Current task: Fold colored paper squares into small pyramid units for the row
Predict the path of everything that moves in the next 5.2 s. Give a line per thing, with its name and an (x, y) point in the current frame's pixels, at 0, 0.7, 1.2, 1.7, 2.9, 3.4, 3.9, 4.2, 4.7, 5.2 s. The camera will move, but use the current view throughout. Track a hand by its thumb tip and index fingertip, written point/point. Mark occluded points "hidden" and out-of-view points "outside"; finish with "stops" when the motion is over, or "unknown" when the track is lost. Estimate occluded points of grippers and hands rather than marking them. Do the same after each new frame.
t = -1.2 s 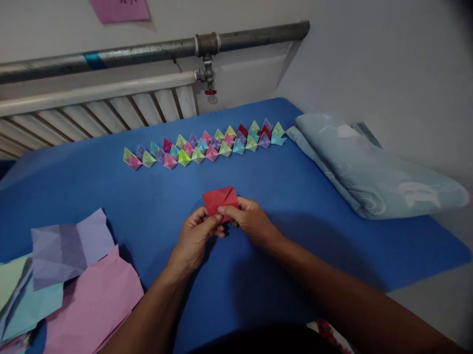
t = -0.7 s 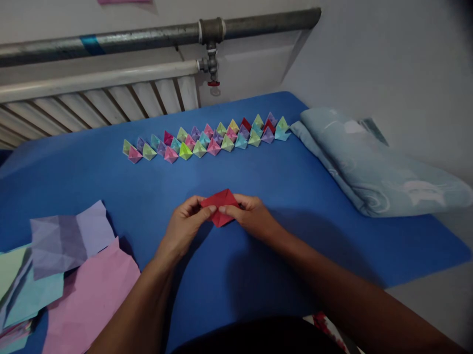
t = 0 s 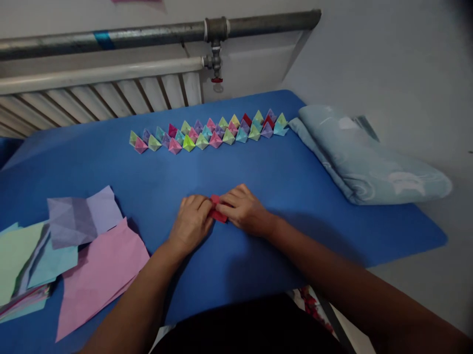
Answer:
right hand: (219, 208)/(218, 209) (227, 207)/(224, 208) (227, 203)/(230, 207) (227, 203)/(232, 207) (233, 194)/(232, 197) (217, 207)/(217, 210) (217, 207)/(217, 208) (215, 207)/(214, 207) (215, 208)/(210, 199) (215, 208)/(209, 197)

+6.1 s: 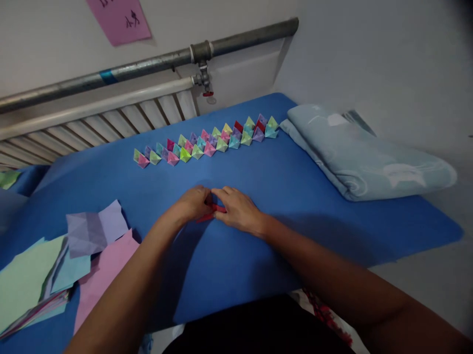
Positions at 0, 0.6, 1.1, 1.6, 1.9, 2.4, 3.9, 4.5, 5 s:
red folded origami paper: (212, 210) (207, 214) (203, 200) (203, 205) (204, 206) (203, 206) (210, 197) stops
left hand: (209, 210)/(210, 207) (209, 210)/(208, 209) (203, 197)/(200, 198) (204, 200)/(203, 201) (204, 201)/(203, 203) (202, 200)/(202, 204) (209, 201)/(204, 196) (209, 204)/(205, 195) (205, 201)/(204, 198)
right hand: (216, 211)/(210, 196) (214, 209)/(209, 189) (210, 192)/(210, 194) (205, 197)/(207, 199) (204, 199)/(206, 198) (206, 196)/(201, 198) (210, 198)/(214, 203) stops

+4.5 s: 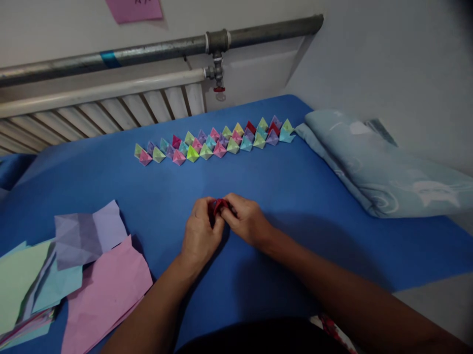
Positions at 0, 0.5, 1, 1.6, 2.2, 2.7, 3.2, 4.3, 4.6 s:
red folded origami paper: (218, 206) (220, 205) (221, 208) (220, 203) (221, 205) (224, 213) (221, 217) (211, 210) (210, 211)
left hand: (222, 213)/(218, 203) (217, 209)/(216, 205) (215, 207)/(215, 204) (211, 200)/(214, 200) (220, 205)/(213, 196) (223, 206)/(221, 210) (221, 206)/(218, 214) (208, 198)/(206, 209) (207, 199)/(206, 207)
right hand: (223, 207)/(224, 211) (223, 205)/(222, 207) (223, 204)/(219, 202) (227, 209)/(219, 202) (224, 193)/(223, 205) (222, 199)/(226, 211) (219, 200)/(227, 212) (214, 219)/(221, 226) (213, 219)/(222, 227)

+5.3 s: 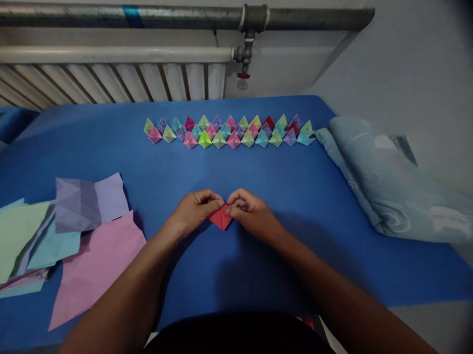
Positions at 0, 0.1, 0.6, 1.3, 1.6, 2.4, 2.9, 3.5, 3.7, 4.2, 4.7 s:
left hand: (226, 201)/(221, 206) (222, 203)/(221, 204) (218, 211)/(221, 218) (215, 224)/(219, 223) (218, 223)/(218, 224) (220, 224)/(229, 213) (221, 221)/(227, 217) (217, 216)/(219, 215) (218, 215)/(218, 215) (216, 211)/(212, 215) (215, 214)/(211, 209)
right hand: (229, 210)/(230, 205) (230, 212)/(229, 211) (230, 214)/(223, 218) (232, 226)/(224, 222) (231, 225)/(225, 223) (232, 224)/(224, 226) (233, 219)/(230, 220) (232, 214)/(231, 219) (231, 212)/(232, 218) (231, 211)/(233, 216) (231, 212)/(233, 210)

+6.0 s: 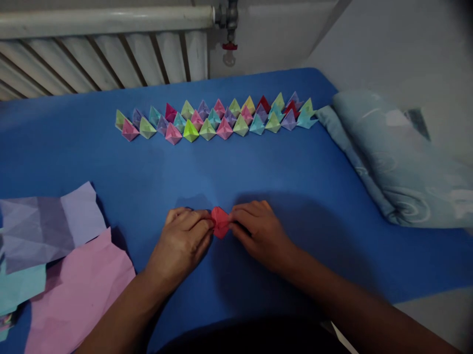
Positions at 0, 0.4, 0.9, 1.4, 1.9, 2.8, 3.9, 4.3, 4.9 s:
red folded origami paper: (221, 222) (220, 222) (222, 223) (222, 224) (221, 223) (221, 224) (231, 203) (234, 208) (223, 215)
left hand: (212, 227)/(218, 224) (211, 226)/(218, 224) (212, 228)/(222, 226) (215, 225)/(221, 215) (216, 217)/(220, 206) (213, 218)/(220, 209) (230, 216)/(216, 204) (236, 221)/(223, 210) (219, 215)/(221, 216)
right hand: (230, 221)/(228, 224) (231, 222)/(225, 226) (231, 223)/(226, 227) (232, 219)/(229, 223) (230, 214)/(230, 220) (230, 214)/(233, 215) (238, 210)/(237, 201) (234, 214)/(233, 218) (228, 217)/(224, 215)

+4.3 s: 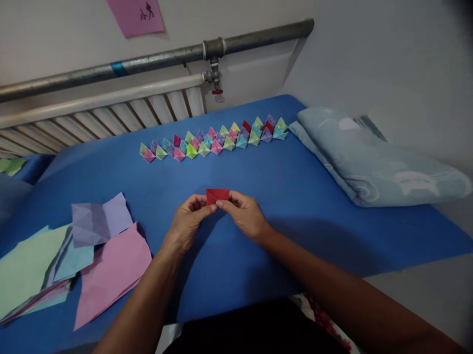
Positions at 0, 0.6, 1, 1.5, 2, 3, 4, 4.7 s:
red folded origami paper: (217, 197) (213, 206) (211, 219) (213, 219) (216, 221) (215, 219) stops
left hand: (217, 203)/(210, 199) (211, 206)/(212, 207) (203, 223)/(209, 214) (206, 226)/(213, 223) (204, 224)/(213, 222) (212, 232)/(218, 219) (211, 226)/(216, 221) (212, 226)/(217, 220)
right hand: (217, 201)/(218, 205) (217, 207)/(215, 207) (218, 223)/(214, 220) (226, 226)/(212, 221) (225, 223)/(215, 217) (222, 221)/(218, 219) (221, 221)/(219, 222) (222, 220)/(221, 222)

